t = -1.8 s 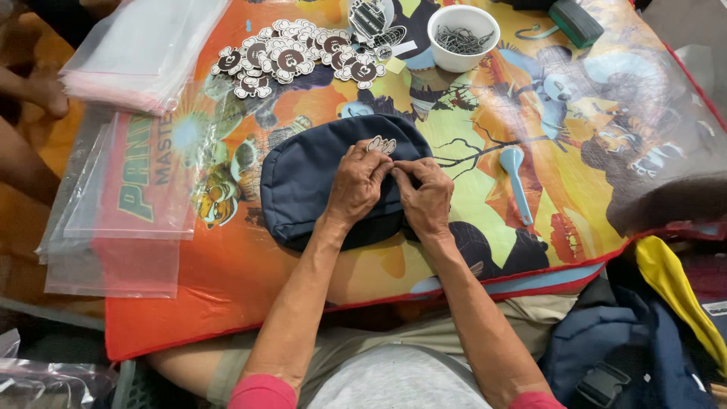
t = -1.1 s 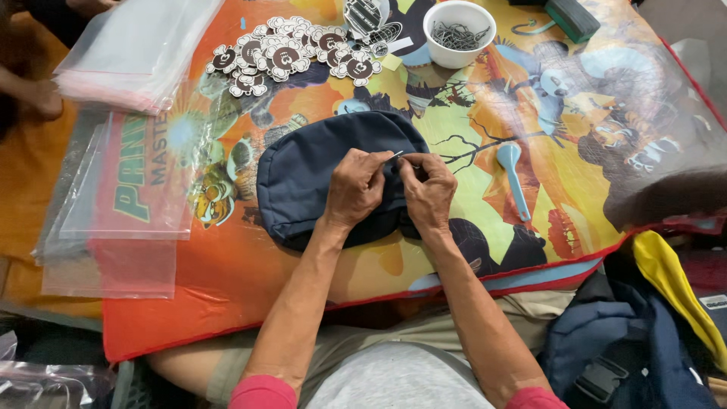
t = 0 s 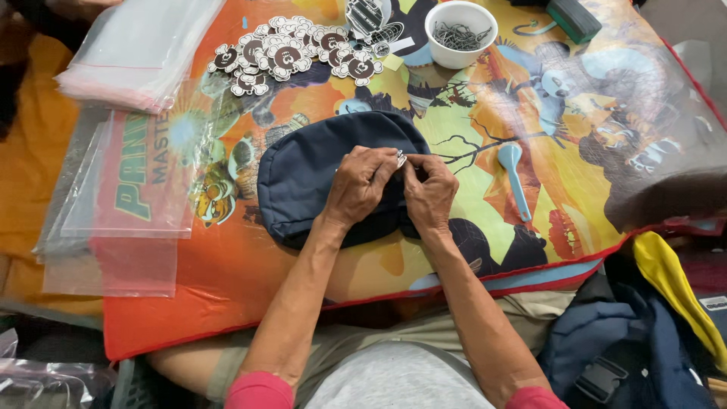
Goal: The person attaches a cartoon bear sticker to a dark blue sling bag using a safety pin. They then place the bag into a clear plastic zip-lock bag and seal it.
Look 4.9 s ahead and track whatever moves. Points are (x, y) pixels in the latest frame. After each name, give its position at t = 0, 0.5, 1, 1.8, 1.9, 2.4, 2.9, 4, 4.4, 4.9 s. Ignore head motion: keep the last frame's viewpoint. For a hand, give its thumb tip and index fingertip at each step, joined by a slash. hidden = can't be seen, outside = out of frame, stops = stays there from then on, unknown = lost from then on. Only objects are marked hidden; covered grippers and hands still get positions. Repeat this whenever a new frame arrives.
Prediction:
cartoon bear sticker: (398, 159) (395, 168) (392, 175) (386, 179) (380, 177) (381, 178) (383, 168) stops
small safety pin: (406, 159) (403, 159) (400, 163) (400, 172) stops
left hand: (396, 160)/(401, 160) (396, 159)/(395, 142) (394, 158)/(393, 158) (400, 163)/(378, 137) (400, 189)/(365, 139) (378, 192)/(381, 176) (395, 187)/(392, 172) (398, 174)/(395, 169) (394, 169)/(393, 168) (393, 166)/(390, 169)
right hand: (406, 161)/(404, 156) (404, 164)/(401, 159) (404, 162)/(401, 154) (398, 169)/(396, 166) (401, 169)/(398, 165) (404, 179)/(402, 175) (401, 175)/(400, 170) (409, 167)/(402, 163) (409, 181)/(401, 167) (404, 173)/(401, 170)

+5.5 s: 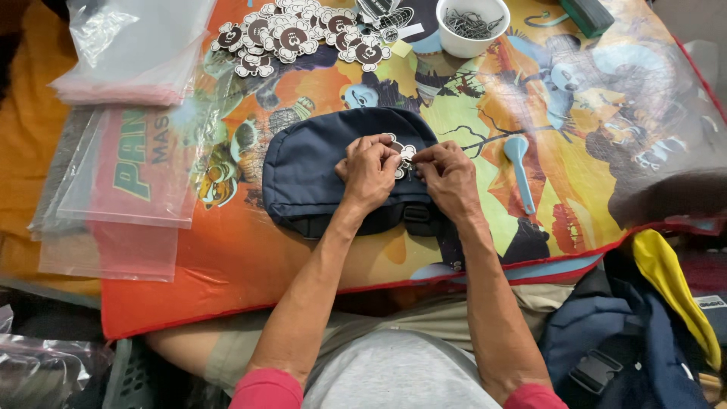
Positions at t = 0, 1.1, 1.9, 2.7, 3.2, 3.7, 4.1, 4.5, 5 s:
left hand: (399, 157)/(396, 159) (397, 160)/(396, 160) (400, 162)/(400, 160) (402, 157)/(397, 159) (396, 156)/(391, 158) (398, 152)/(391, 158) (403, 155)/(397, 156) (404, 171)/(403, 162) (404, 168)/(404, 163)
right hand: (423, 163)/(414, 157) (409, 166)/(410, 162) (407, 166)/(407, 161) (413, 174)/(414, 173) (425, 160)/(420, 165) (406, 156)/(400, 153) (402, 161)/(400, 156) (407, 161)/(405, 157) (409, 157)/(406, 154)

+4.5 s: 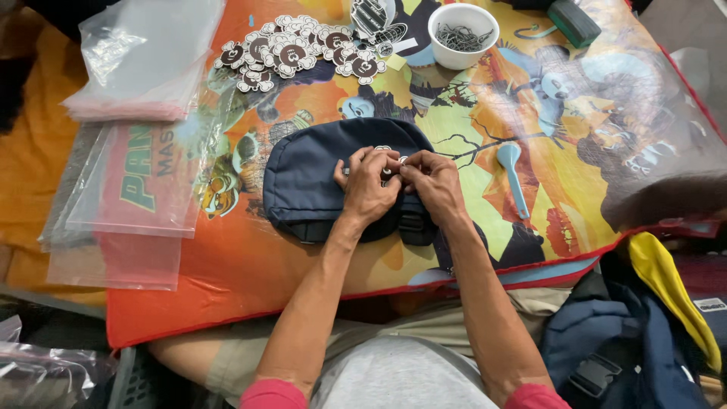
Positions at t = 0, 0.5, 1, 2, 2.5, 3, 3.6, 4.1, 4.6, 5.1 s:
small safety pin: hidden hidden (416, 166) (401, 171) stops
right hand: (403, 170)/(401, 166) (404, 166)/(402, 163) (427, 167)/(419, 159) (411, 176)/(399, 169) (402, 173)/(394, 168) (404, 168)/(405, 162) (407, 175)/(406, 171) stops

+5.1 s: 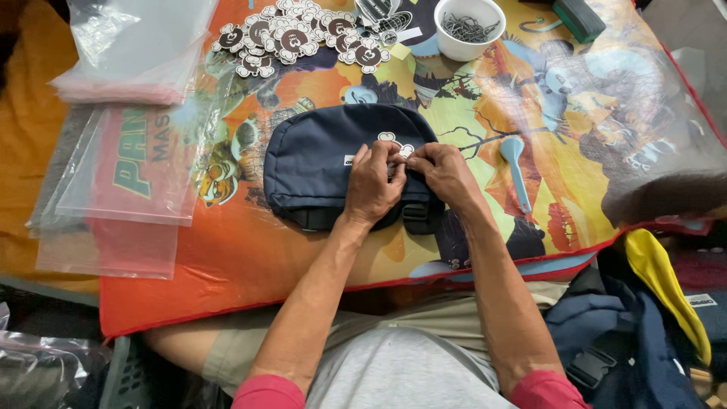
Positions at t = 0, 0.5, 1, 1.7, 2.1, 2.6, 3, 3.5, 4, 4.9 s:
left hand: (402, 167)/(397, 151) (402, 170)/(395, 151) (399, 155)/(394, 145) (414, 167)/(394, 142) (399, 159)/(393, 141) (398, 160)/(396, 145) (388, 158)/(385, 137) (379, 155)/(381, 142) (383, 147)/(379, 141) (378, 170)/(359, 149)
right hand: (410, 161)/(409, 162) (410, 162)/(408, 161) (409, 161)/(410, 160) (411, 158)/(410, 157) (409, 160)/(411, 159) (407, 160)/(409, 158) (410, 162)/(410, 159) (410, 166)/(412, 163) (410, 168)/(414, 161) (425, 99)/(423, 93)

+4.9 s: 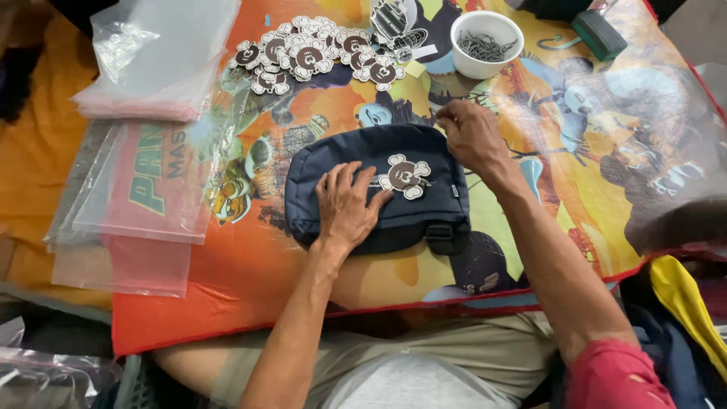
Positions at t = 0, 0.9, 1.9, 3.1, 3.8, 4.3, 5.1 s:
dark blue sling bag: (378, 189) (378, 189) (378, 189) (372, 195) (391, 195) (411, 192) (421, 190)
white NAWRI label sticker: hidden hidden (399, 95) (357, 176) (384, 173) stops
left hand: (390, 193)/(372, 170) (394, 193)/(371, 167) (392, 195)/(364, 166) (355, 179)/(354, 169) (297, 188)/(280, 169) (192, 211)/(186, 217) (147, 210)/(142, 200)
right hand: (439, 121)/(437, 114) (434, 57)/(432, 57) (404, 98)/(401, 85) (410, 159)/(411, 146) (465, 173)/(458, 153) (481, 175)/(476, 159) (222, 258)/(218, 237)

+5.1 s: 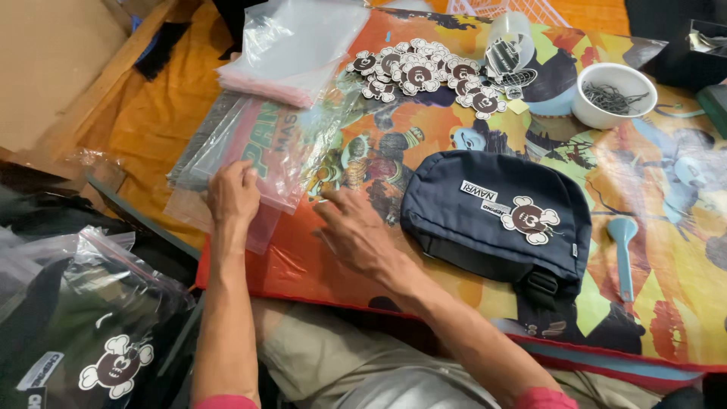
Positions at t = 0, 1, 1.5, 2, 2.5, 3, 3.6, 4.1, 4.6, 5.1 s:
clear plastic zip-lock bag: (267, 145) (292, 173) (362, 180) (388, 176) (365, 194) (362, 186) (360, 184) (367, 177) (363, 175) (357, 176)
left hand: (254, 173)/(252, 164) (298, 100)/(302, 104) (292, 118)/(345, 152) (327, 173)/(330, 166) (327, 158)/(339, 137) (320, 144)/(329, 130) (438, 200)/(429, 194) (423, 186)/(427, 181) (415, 182)/(424, 174) (411, 184)/(421, 173)
right hand: (314, 229)/(315, 210) (316, 226)/(312, 231) (456, 157)/(447, 161) (484, 182)/(489, 168) (452, 214)/(447, 209) (431, 223)/(431, 216) (423, 227)/(439, 217) (454, 212)/(455, 199) (444, 173)/(468, 151) (441, 136)/(457, 121)

